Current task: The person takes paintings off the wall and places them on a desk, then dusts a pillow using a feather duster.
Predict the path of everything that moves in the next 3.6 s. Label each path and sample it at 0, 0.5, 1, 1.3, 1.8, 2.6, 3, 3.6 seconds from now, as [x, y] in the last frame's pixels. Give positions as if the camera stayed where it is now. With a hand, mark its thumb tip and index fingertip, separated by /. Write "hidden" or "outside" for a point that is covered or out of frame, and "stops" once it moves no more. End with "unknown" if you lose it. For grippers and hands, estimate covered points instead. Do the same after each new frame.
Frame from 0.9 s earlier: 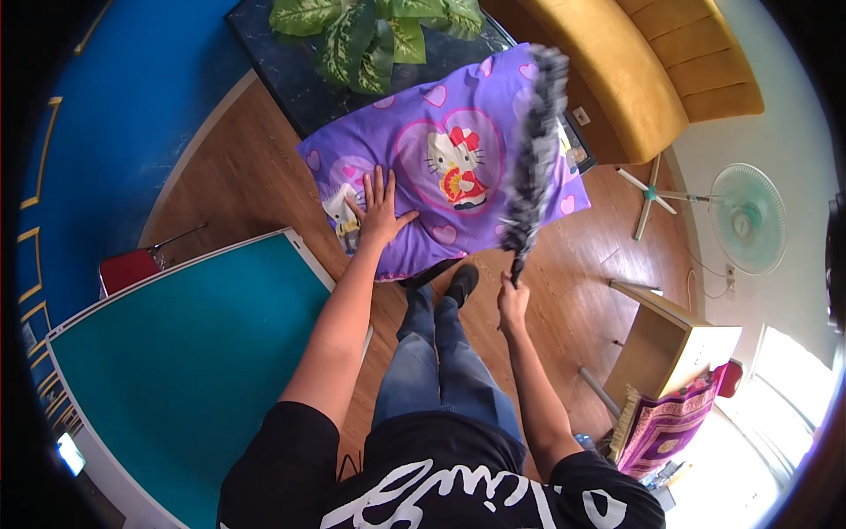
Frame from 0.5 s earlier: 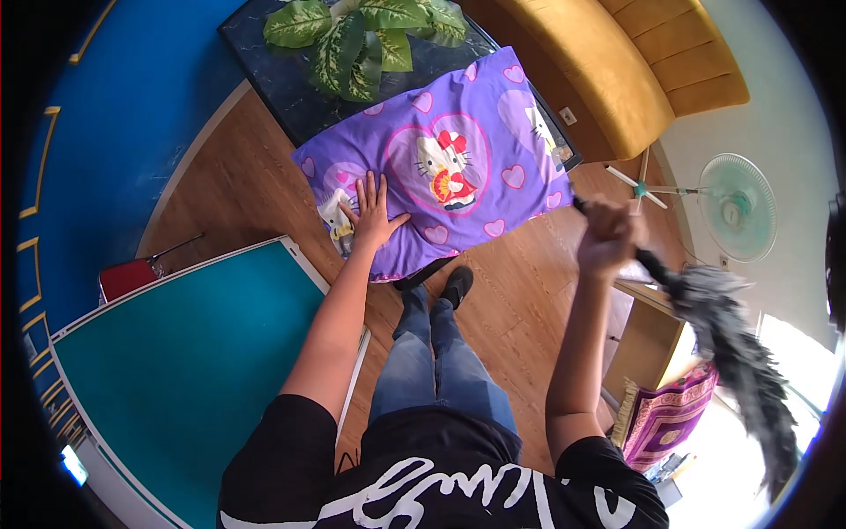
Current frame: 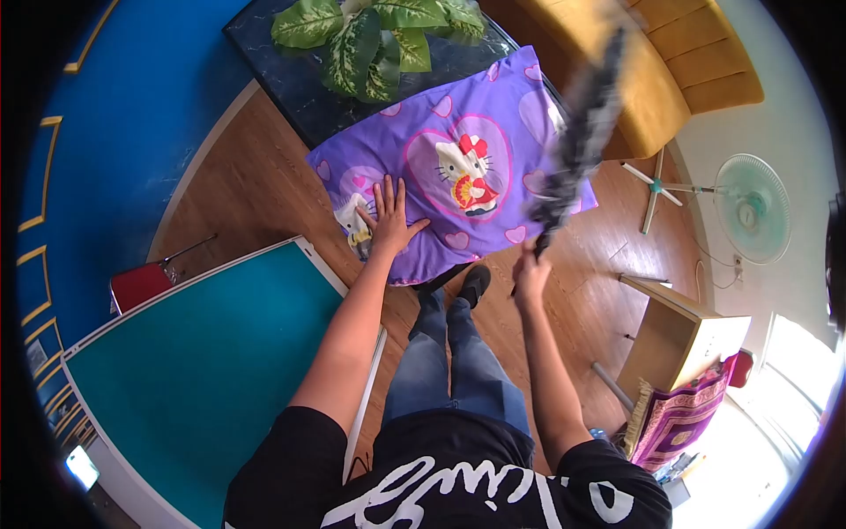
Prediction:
black and gray feather duster: [583, 143] [597, 149] [771, 279] [657, 232] [737, 243] [662, 156] [667, 258] [741, 244]
right hand: [529, 244]/[527, 263] [517, 251]/[516, 270] [700, 216]/[676, 243] [543, 253]/[539, 272] [634, 226]/[624, 250] [589, 246]/[580, 271] [547, 251]/[547, 273] [623, 246]/[615, 273]

